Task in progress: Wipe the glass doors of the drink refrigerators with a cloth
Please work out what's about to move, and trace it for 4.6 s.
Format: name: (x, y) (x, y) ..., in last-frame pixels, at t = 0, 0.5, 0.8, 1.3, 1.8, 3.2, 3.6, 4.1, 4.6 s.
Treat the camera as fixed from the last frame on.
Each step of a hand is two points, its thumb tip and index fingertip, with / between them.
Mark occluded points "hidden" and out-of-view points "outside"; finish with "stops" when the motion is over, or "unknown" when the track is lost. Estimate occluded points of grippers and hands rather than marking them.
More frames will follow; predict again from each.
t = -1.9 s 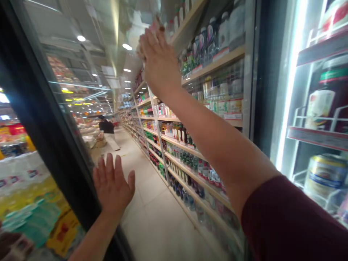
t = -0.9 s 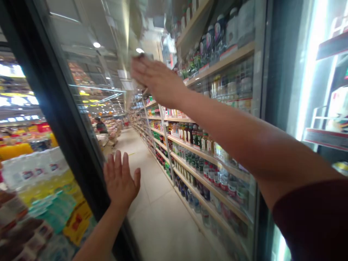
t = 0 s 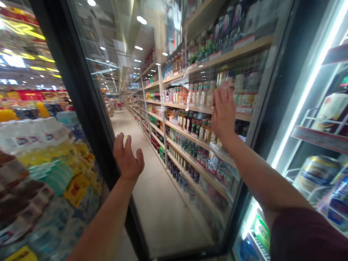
small beige cloth: (224, 91) (207, 154) (222, 141) (153, 139) (141, 106) (190, 157) (190, 161) (209, 141) (189, 126)
black-framed glass refrigerator door: (177, 120) (173, 112) (173, 113) (174, 116) stops
left hand: (142, 153)/(133, 139) (146, 170)/(139, 160) stops
right hand: (213, 112)/(209, 96) (214, 157)/(208, 148) (214, 151)/(215, 138) (160, 148)/(148, 137) (139, 129)/(129, 113) (203, 158)/(195, 148) (202, 163)/(196, 153) (207, 152)/(205, 140) (184, 145)/(179, 130)

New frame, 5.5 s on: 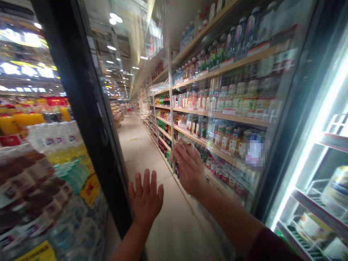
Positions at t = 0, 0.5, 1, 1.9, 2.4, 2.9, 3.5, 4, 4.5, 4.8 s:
small beige cloth: (180, 149) (189, 170) (211, 151) (233, 146) (274, 159) (259, 173) (249, 159) (238, 163) (227, 153) (200, 177)
black-framed glass refrigerator door: (188, 125) (192, 130) (197, 134) (186, 147) (184, 140) (191, 138) (188, 134) (186, 132) (189, 127) (191, 130)
left hand: (160, 183)/(155, 172) (160, 199)/(153, 187) (163, 217)/(158, 212) (172, 223)/(156, 198) (168, 217)/(154, 195) (167, 214)/(151, 192) (165, 212)/(154, 196) (165, 209)/(154, 190) (164, 205)/(156, 190) (162, 203)/(156, 195)
right hand: (180, 166)/(171, 154) (202, 172)/(191, 163) (216, 164)/(206, 150) (228, 170)/(219, 150) (260, 171)/(262, 155) (254, 186)/(250, 173) (237, 180)/(240, 165) (226, 186)/(226, 170) (218, 178)/(217, 163) (201, 186)/(201, 176)

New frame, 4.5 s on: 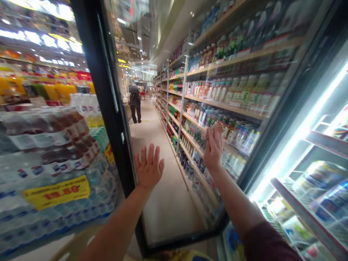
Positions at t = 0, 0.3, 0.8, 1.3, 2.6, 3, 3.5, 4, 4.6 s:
small beige cloth: (214, 131) (190, 144) (168, 144) (162, 136) (154, 135) (156, 106) (161, 93) (212, 94) (192, 128)
black-framed glass refrigerator door: (190, 109) (191, 112) (192, 114) (191, 109) (197, 120) (199, 119) (199, 117) (197, 119) (197, 119)
left hand: (162, 160)/(158, 147) (161, 159)/(158, 148) (174, 171)/(173, 152) (175, 144)/(172, 133) (168, 150)/(166, 138) (175, 126)/(170, 110) (182, 110)/(174, 90) (215, 113)/(221, 97) (188, 138)/(198, 125)
right hand: (204, 149)/(204, 137) (190, 152)/(190, 141) (174, 161)/(174, 144) (208, 163)/(217, 155) stops

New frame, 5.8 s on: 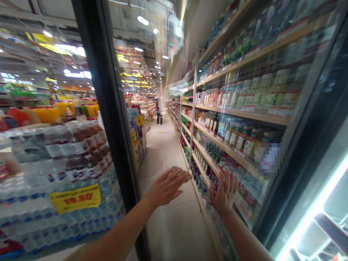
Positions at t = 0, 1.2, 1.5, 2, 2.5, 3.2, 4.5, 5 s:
small beige cloth: (179, 174) (159, 113) (153, 117) (145, 123) (177, 197) (155, 186) (180, 143) (159, 136)
black-framed glass refrigerator door: (197, 125) (196, 131) (191, 131) (194, 131) (194, 128) (196, 127) (193, 127) (188, 120)
left hand: (176, 181)/(182, 169) (183, 129)/(172, 109) unknown
right hand: (212, 182)/(221, 174) (214, 183)/(223, 172) (214, 184)/(223, 172) (214, 184)/(224, 172) (213, 183)/(222, 172) (213, 182)/(222, 172) (213, 198)/(217, 182) unknown

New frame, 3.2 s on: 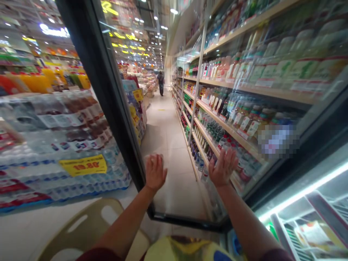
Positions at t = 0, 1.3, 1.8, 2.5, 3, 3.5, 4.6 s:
small beige cloth: (154, 159) (181, 118) (156, 108) (169, 121) (180, 125) (179, 127) (220, 88)
black-framed glass refrigerator door: (200, 102) (198, 99) (194, 88) (199, 85) (197, 80) (189, 85) (190, 89)
left hand: (167, 171)/(164, 159) (186, 133)/(184, 108) (169, 125)/(163, 99) (149, 139)/(139, 116) (156, 142)/(146, 127) stops
right hand: (212, 160)/(223, 151) (213, 174)/(219, 160) unknown

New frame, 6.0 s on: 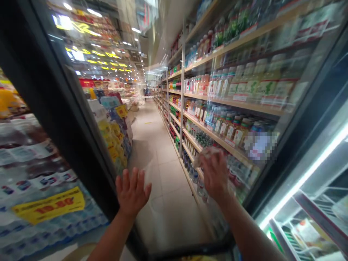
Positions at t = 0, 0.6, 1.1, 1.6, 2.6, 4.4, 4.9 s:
small beige cloth: (208, 157) (260, 152) (228, 143) (181, 145) (177, 89) (287, 8) (245, 110)
black-framed glass refrigerator door: (185, 116) (186, 118) (186, 115) (186, 116) (186, 117) hidden (174, 109)
left hand: (150, 182)/(143, 173) (149, 178)/(143, 167) (150, 177)/(144, 166) (151, 178)/(146, 166) (151, 180)/(143, 170) unknown
right hand: (214, 163)/(214, 151) (238, 165)/(246, 153) (221, 157)/(223, 144) (194, 147)/(184, 133) (178, 116)/(169, 95) (257, 58)/(267, 20) (234, 131)/(242, 111)

